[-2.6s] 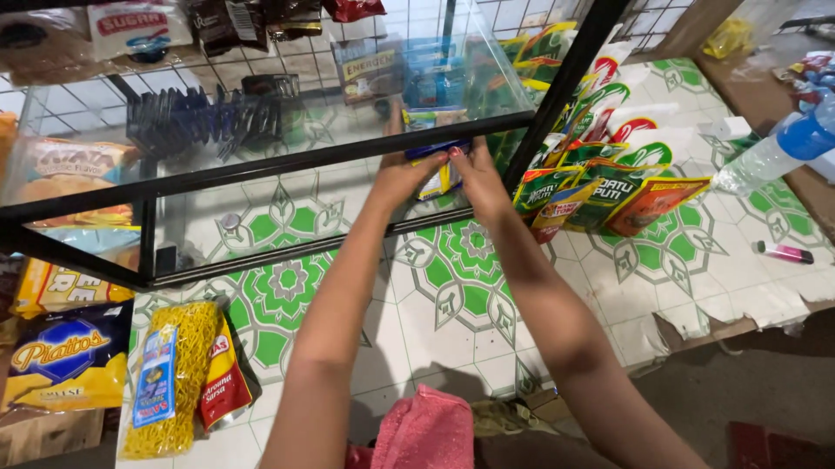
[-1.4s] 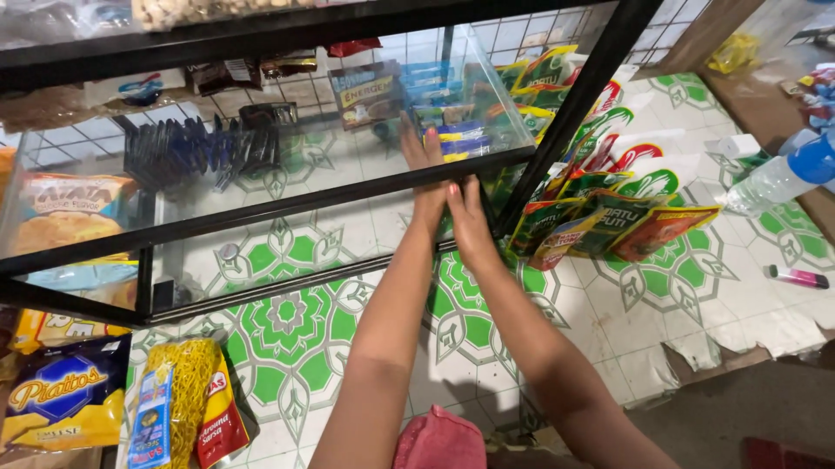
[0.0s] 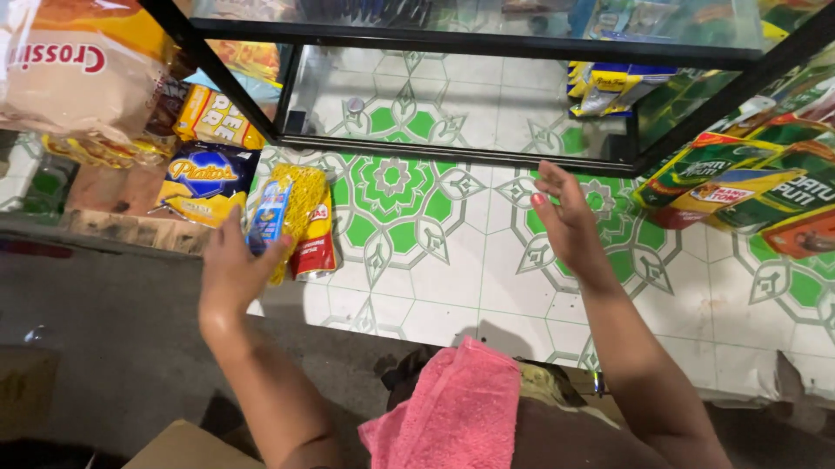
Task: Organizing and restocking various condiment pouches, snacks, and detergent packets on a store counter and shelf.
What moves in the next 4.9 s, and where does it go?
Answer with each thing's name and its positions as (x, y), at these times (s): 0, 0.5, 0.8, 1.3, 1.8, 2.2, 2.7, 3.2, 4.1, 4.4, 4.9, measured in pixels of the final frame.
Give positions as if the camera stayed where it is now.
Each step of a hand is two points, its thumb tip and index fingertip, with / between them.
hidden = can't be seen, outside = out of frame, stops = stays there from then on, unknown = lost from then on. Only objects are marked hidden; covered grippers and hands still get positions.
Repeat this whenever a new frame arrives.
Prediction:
yellow noodle pack with blue label: (287, 215) (287, 214) (414, 217) (514, 218) (508, 220) (511, 215) (497, 196) (314, 81) (308, 85) stops
Mang Tomas sauce pouch: (317, 240) (317, 240) (317, 240) (317, 240) (317, 240) (317, 240) (317, 240) (317, 240) (317, 240) (308, 215) (465, 240)
left hand: (292, 241)/(241, 205) (297, 255)/(245, 212) (392, 272)/(366, 206) (508, 269)/(477, 201) (499, 267)/(470, 203) (481, 264)/(456, 205) (470, 252)/(450, 213) (309, 97)/(278, 88) (339, 130)/(321, 106) (337, 240)/(287, 202) (462, 285)/(452, 215)
right hand: (537, 198)/(543, 165) (526, 211)/(521, 191) (534, 210)/(493, 202) (561, 195)/(541, 181) (529, 212)/(536, 176) (535, 206)/(536, 178) (555, 197)/(551, 162) (531, 201)/(516, 174) (546, 206)/(526, 187) (532, 218)/(513, 198) (469, 263)/(454, 246)

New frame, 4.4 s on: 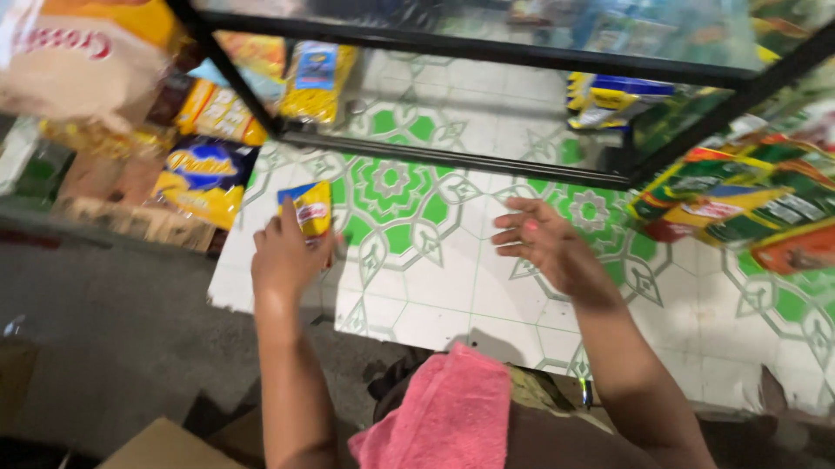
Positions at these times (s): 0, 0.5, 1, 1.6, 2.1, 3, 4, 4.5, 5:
Mang Tomas sauce pouch: (308, 212) (479, 241) (545, 306) (655, 313) (735, 302) (740, 243) (749, 249) stops
left hand: (335, 238)/(287, 198) (457, 287)/(450, 218) (504, 275)/(509, 276) (595, 271)/(598, 275) (673, 299)/(670, 281) (680, 258)/(668, 247) (679, 276)/(669, 258) (646, 323)/(639, 301) (620, 313)/(619, 301)
right hand: (529, 224)/(510, 204) (465, 266)/(451, 249) (518, 318)/(515, 294) (613, 340)/(622, 315) (700, 315)/(717, 297) (720, 275)/(750, 253) (718, 301)/(765, 265) (684, 343)/(711, 303) (642, 357)/(653, 318)

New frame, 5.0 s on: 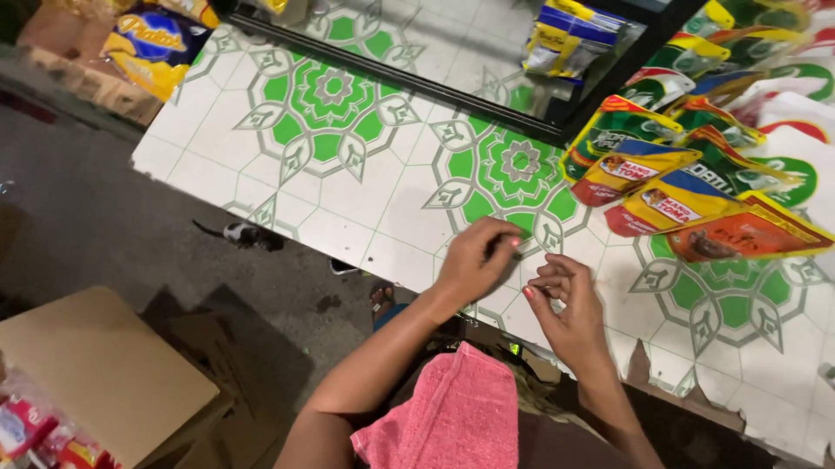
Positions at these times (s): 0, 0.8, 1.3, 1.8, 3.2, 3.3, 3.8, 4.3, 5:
crumpled clear plastic bag: (33, 397) (33, 397) (33, 397) (33, 397) (45, 386) (57, 383) (73, 378) (122, 398) outside
left hand: (516, 241)/(518, 231) (309, 123)/(311, 123) (257, 184)/(236, 129) (247, 188)/(222, 157) (110, 397)/(94, 408) (109, 394)/(93, 408) (126, 371)/(57, 398) (139, 420)/(142, 424) outside
right hand: (530, 291)/(550, 258) (434, 255)/(442, 234) (340, 218)/(344, 197) (333, 219)/(332, 205) (332, 184)/(332, 173) (351, 178)/(354, 170) (395, 175)/(405, 172) (424, 170)/(438, 168) (453, 157)/(459, 158)

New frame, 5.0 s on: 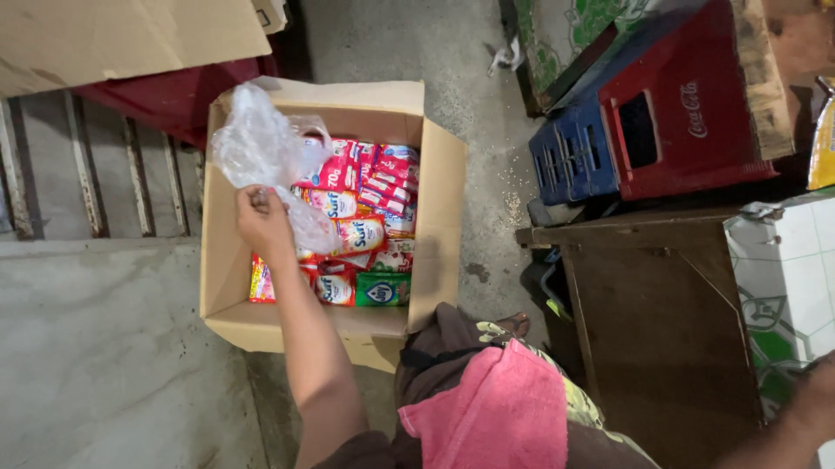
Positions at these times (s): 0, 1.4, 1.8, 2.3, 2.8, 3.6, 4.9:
crumpled clear plastic bag: (267, 154) (732, 263) (772, 216) (653, 99) outside outside outside
left hand: (269, 189)/(263, 188) (601, 294)/(601, 281) (645, 281)/(648, 240) (585, 142)/(589, 121) (511, 2)/outside outside unknown
right hand: (821, 369)/(821, 374) (649, 270)/(678, 252) (656, 235)/(682, 203) (605, 145)/(597, 118) (529, 3)/outside outside outside

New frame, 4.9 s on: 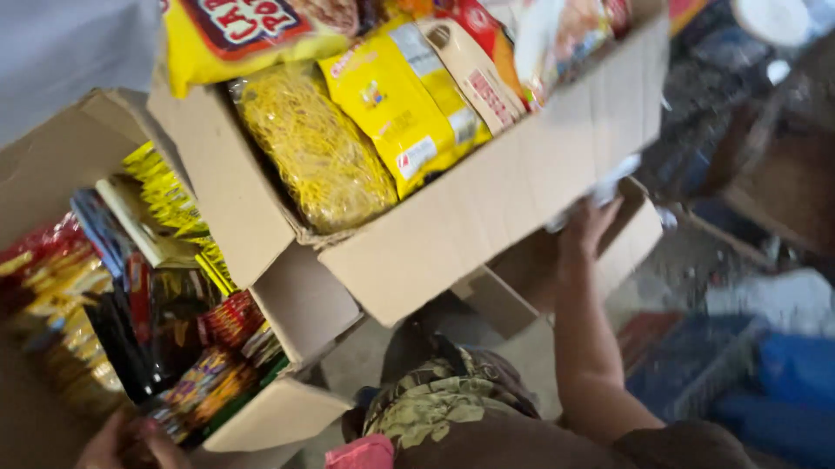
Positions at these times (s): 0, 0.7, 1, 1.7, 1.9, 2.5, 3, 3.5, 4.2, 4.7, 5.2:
cardboard box of drink and snack sachets: (144, 293) (144, 293) (144, 293) (144, 293) (144, 293) (144, 293) (144, 293) (102, 326) (90, 324) (103, 314) (114, 312)
right hand: (594, 192)/(606, 181) (500, 124)/(498, 107) (454, 183)/(447, 168) (454, 291)/(446, 279) (440, 311)/(433, 301) (324, 402)/(314, 395) outside outside (68, 467)/(67, 431) (159, 335)/(145, 325) (133, 338)/(113, 325)

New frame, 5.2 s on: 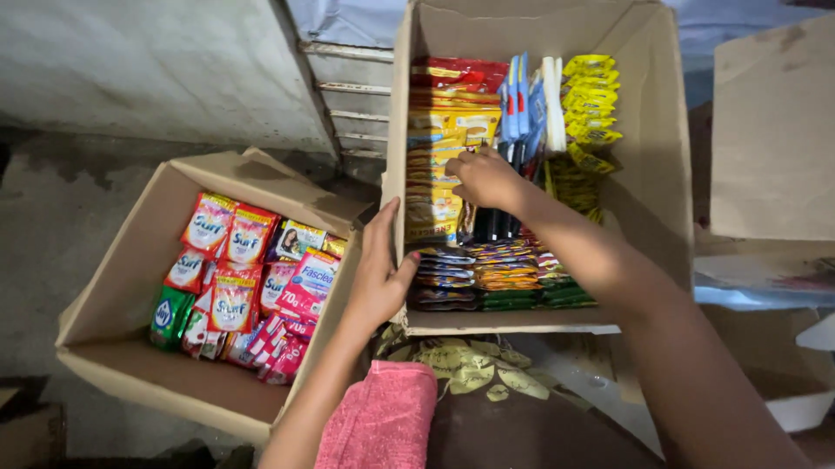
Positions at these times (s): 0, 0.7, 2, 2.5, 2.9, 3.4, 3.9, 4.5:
cardboard box of drink and snack sachets: (535, 176) (539, 166) (542, 164) (538, 163) (538, 166) (537, 163) (541, 156) (543, 138)
row of yellow Energen sachets: (433, 193) (442, 172) (439, 158) (441, 170) (443, 192) (436, 192) (444, 151) (449, 153)
left hand: (411, 256)/(391, 200) (416, 252)/(391, 198) (419, 248)/(393, 198) (415, 248)/(389, 199) (418, 246)/(391, 196) (416, 248)/(390, 199) (418, 242)/(388, 197) (426, 231)/(397, 185)
right hand: (457, 194)/(451, 173) (440, 232)/(433, 201) (435, 212)/(426, 169) (437, 225)/(430, 198) (437, 209)/(428, 160) (433, 214)/(430, 169) (439, 223)/(439, 196) (439, 209)/(433, 180)

